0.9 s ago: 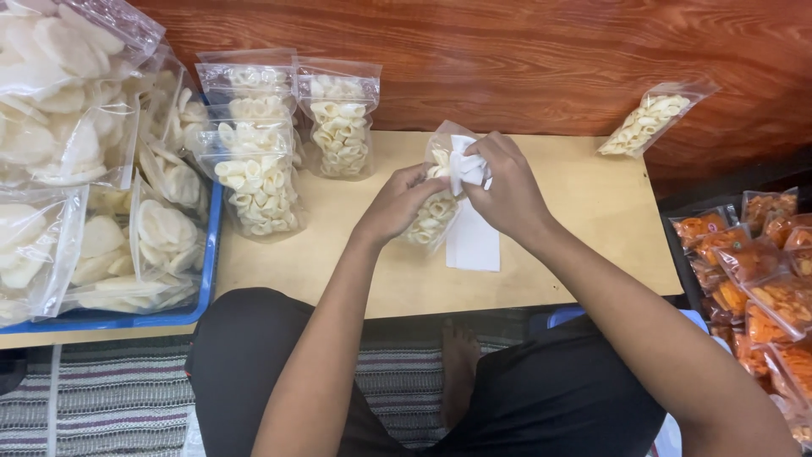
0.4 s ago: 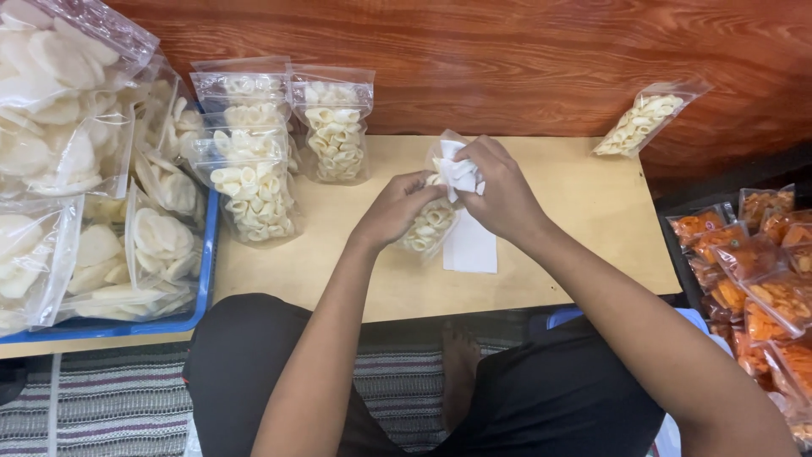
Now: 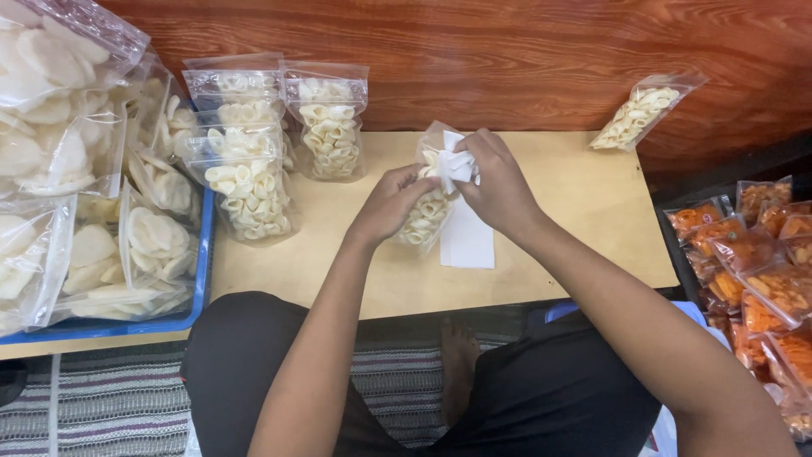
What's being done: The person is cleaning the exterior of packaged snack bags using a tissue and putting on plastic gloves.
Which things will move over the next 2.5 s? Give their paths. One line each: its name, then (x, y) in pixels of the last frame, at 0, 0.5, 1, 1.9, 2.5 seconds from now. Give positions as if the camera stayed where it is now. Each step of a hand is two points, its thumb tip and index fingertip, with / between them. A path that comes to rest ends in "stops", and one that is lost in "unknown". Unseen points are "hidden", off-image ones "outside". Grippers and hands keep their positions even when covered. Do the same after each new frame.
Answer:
clear bag of pale ring snacks: (429, 190) (434, 204) (430, 191) (439, 207) (435, 201)
left hand: (436, 186)/(444, 185) (439, 193)/(445, 197) (434, 186)/(435, 196) (437, 201)/(436, 214) (427, 191)/(429, 205)
right hand: (460, 177)/(453, 156) (461, 173)/(453, 152) (473, 176)/(463, 158) (470, 167)/(469, 153) (476, 170)/(468, 157)

